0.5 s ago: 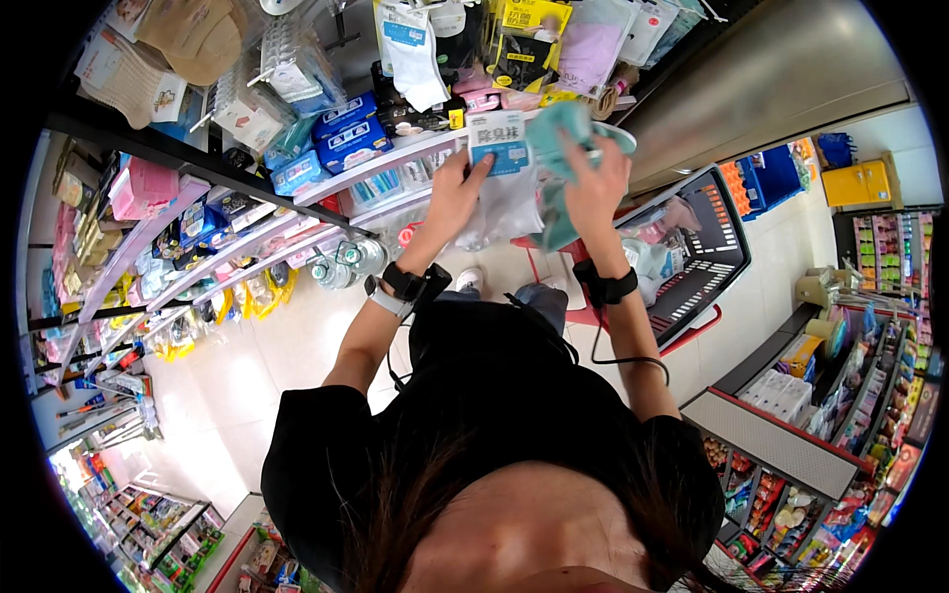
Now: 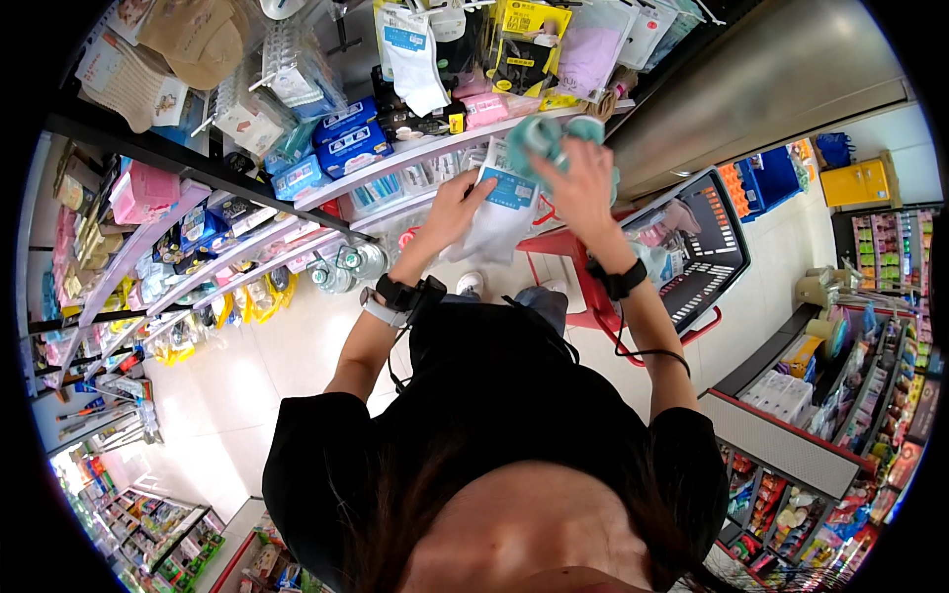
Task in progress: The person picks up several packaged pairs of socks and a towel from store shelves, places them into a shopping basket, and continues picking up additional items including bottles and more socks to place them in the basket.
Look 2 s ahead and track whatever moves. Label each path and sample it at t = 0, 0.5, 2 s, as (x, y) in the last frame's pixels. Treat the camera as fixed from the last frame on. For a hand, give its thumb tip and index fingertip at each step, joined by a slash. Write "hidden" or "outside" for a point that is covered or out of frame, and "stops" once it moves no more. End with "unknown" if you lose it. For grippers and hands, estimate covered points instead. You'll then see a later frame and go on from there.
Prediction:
white socks with blue label: (501, 208) (500, 185) (464, 151)
teal towel: (552, 153) (526, 194) (395, 186)
left hand: (491, 179)/(487, 181) (484, 168)/(485, 158) (337, 180)/(351, 175)
right hand: (561, 167)/(539, 144) (517, 183)/(518, 147) (478, 94)/(481, 86)

